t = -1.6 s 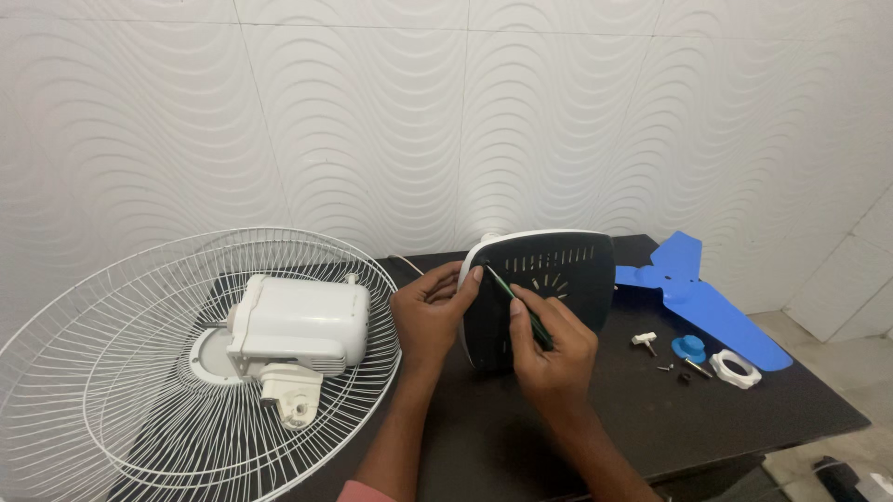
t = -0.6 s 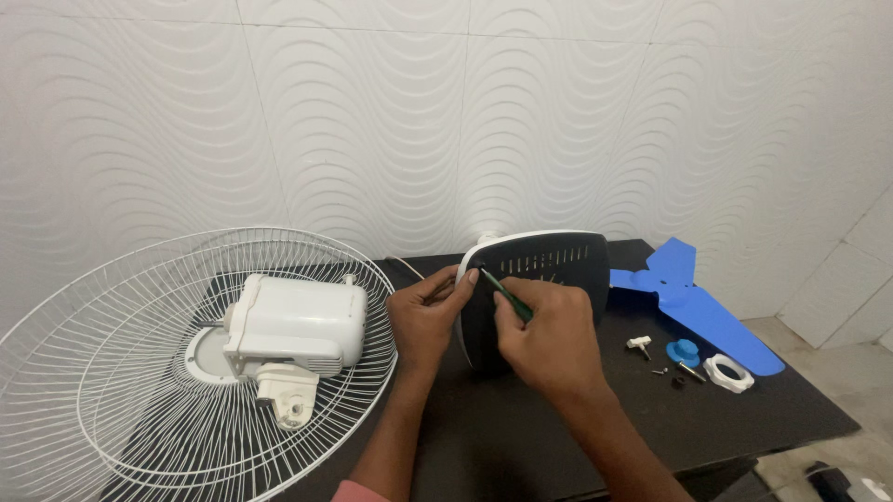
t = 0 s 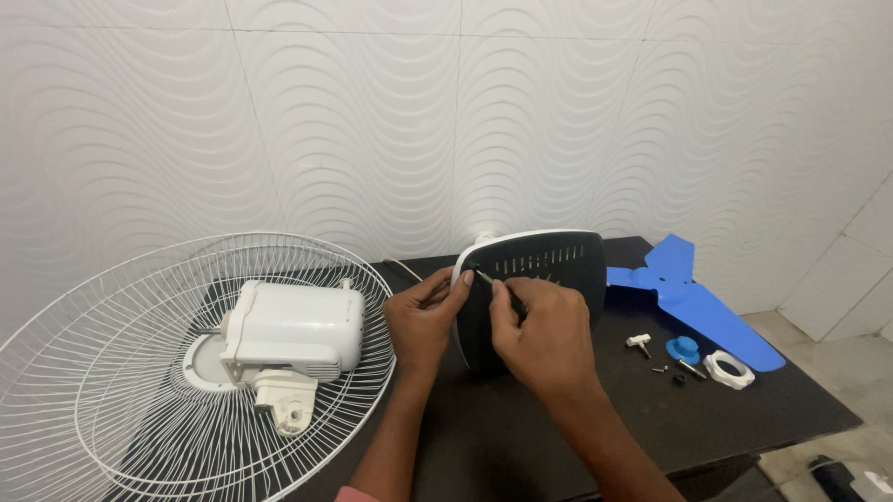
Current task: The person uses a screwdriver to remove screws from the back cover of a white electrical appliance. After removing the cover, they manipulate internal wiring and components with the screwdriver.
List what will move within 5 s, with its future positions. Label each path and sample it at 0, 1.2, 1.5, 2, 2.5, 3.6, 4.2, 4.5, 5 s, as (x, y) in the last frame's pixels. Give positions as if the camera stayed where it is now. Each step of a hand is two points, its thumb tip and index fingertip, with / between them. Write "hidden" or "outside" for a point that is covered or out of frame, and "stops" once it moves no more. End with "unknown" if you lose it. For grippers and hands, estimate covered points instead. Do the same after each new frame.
right hand: (498, 286)/(503, 291) (506, 305)/(486, 272) (512, 276)/(510, 271) (506, 296)/(497, 270) (496, 292)/(507, 268) (506, 302)/(493, 275) (510, 290)/(503, 288) (494, 296)/(494, 286) (496, 289)/(496, 279)

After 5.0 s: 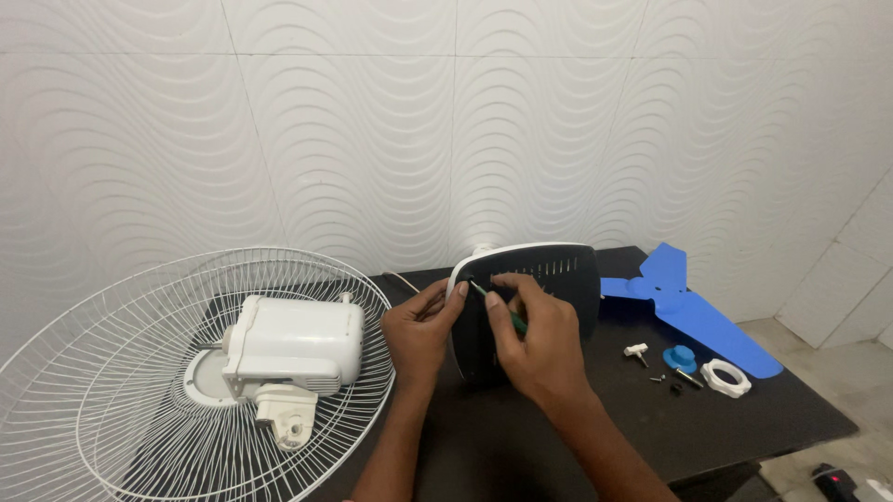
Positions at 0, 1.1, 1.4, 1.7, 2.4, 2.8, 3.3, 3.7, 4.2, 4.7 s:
right hand: (495, 299)/(495, 288) (485, 304)/(504, 312) (502, 294)/(516, 323) (498, 305)/(514, 312) (508, 295)/(519, 315) (509, 314)/(500, 299) (505, 294)/(515, 310) (509, 313)/(500, 301) (507, 302)/(504, 295) (513, 318)/(511, 305)

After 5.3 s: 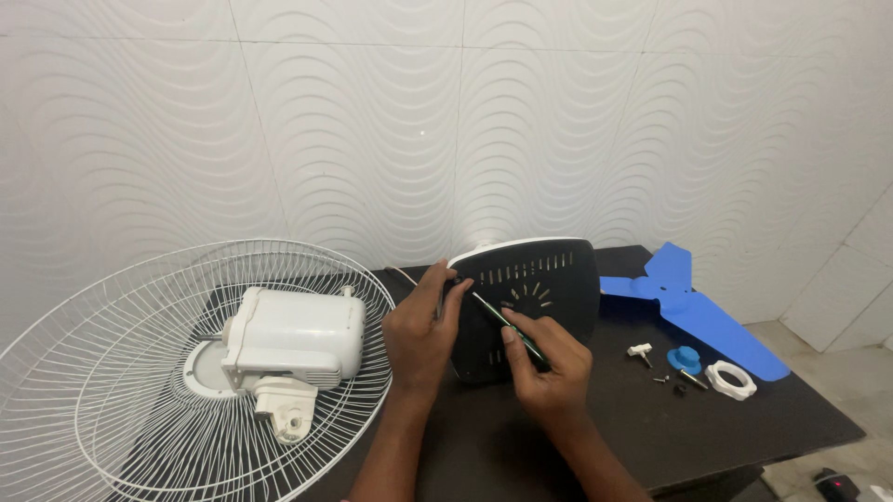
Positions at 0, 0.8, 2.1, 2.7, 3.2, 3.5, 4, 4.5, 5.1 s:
green-handled screwdriver: (512, 329) (503, 308) (501, 307) (486, 308) (487, 310) (491, 298) (480, 290) (482, 298) (484, 297)
left hand: (464, 283)/(444, 258) (463, 287)/(449, 264) (464, 291)/(453, 264) (466, 301)/(452, 260) (457, 284)/(449, 259) stops
right hand: (508, 329)/(507, 310) (490, 294)/(487, 288) (487, 294)/(488, 279) (484, 307)/(481, 303) (485, 301)/(477, 309) (483, 282)/(481, 308) (485, 263)/(487, 316) (470, 300)/(478, 295) (471, 297)/(491, 324)

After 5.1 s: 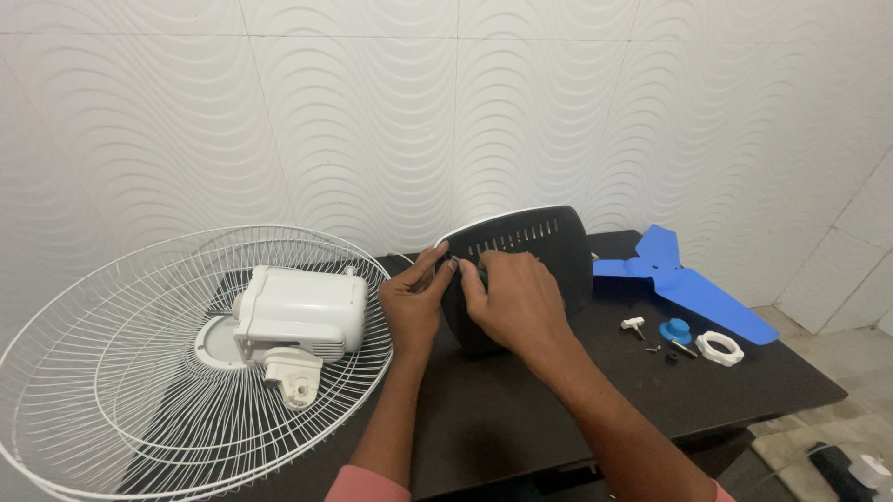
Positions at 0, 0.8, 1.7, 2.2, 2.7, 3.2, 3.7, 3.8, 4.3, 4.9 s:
right hand: (468, 270)/(487, 296) (474, 259)/(486, 290) (461, 262)/(482, 283) (468, 279)/(471, 272) (468, 268)/(466, 271) (466, 277)/(474, 237) (472, 273)/(478, 272) (475, 282)/(471, 280) (474, 282)/(475, 258) (467, 279)/(462, 261)

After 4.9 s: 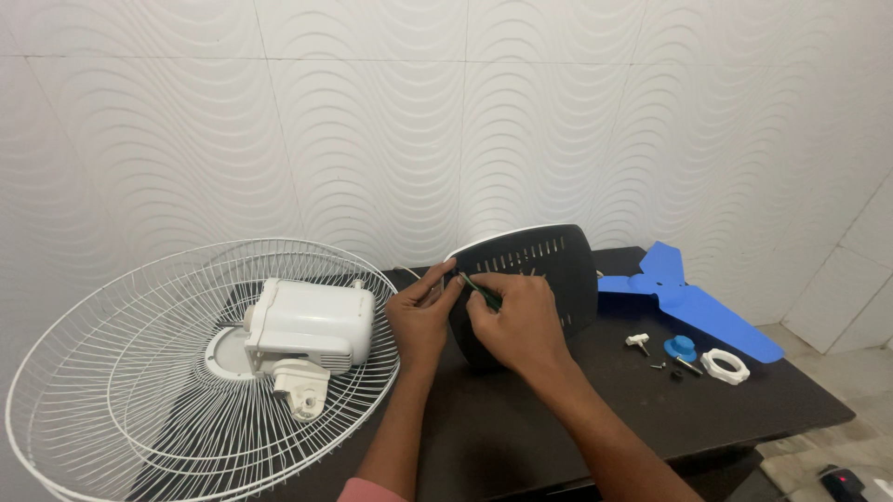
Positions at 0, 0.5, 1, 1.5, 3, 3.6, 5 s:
green-handled screwdriver: (486, 293) (478, 284) (467, 282) (479, 283) (480, 296) (466, 283) (631, 302)
left hand: (460, 280)/(450, 258) (459, 280)/(448, 259) (458, 280)/(447, 257) (458, 281)/(447, 260) (458, 279)/(448, 258) (458, 280)/(446, 258) (446, 274)/(432, 238)
right hand: (475, 293)/(470, 275) (477, 274)/(474, 303) (465, 289)/(468, 291) (476, 281)/(487, 306) (479, 280)/(466, 289) (465, 297)/(472, 304) (626, 294)/(609, 308)

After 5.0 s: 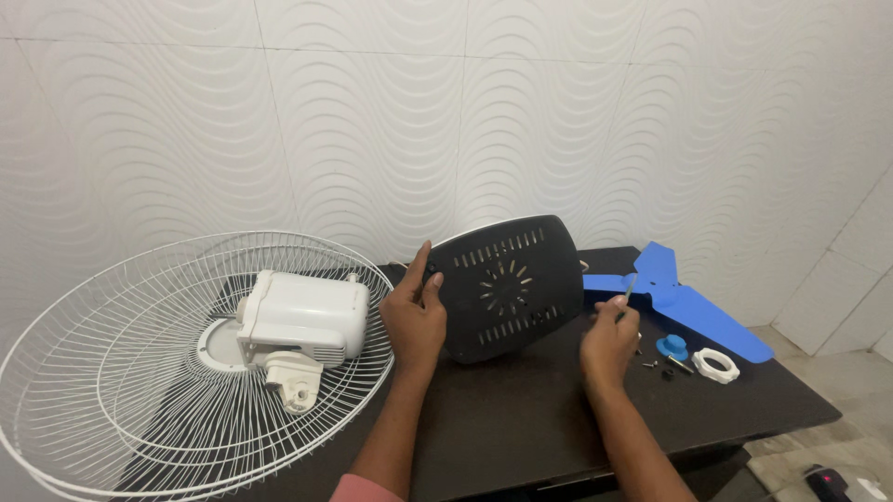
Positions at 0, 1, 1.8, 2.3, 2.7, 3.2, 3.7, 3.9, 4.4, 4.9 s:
green-handled screwdriver: (624, 303) (575, 305) (485, 289) (476, 285) (475, 280) (469, 286) (476, 287) (469, 287) (465, 281) (481, 289)
left hand: (440, 273)/(426, 236) (446, 276)/(431, 260) (455, 276)/(443, 259) stops
right hand: (619, 295)/(602, 308) (554, 304)/(567, 327) (476, 288)/(477, 280) (470, 289)/(473, 274) (476, 269)/(492, 301) (466, 292)/(473, 293) (470, 291)/(473, 293) (468, 294)/(463, 277) (465, 279)/(482, 295) (468, 288)/(459, 277)

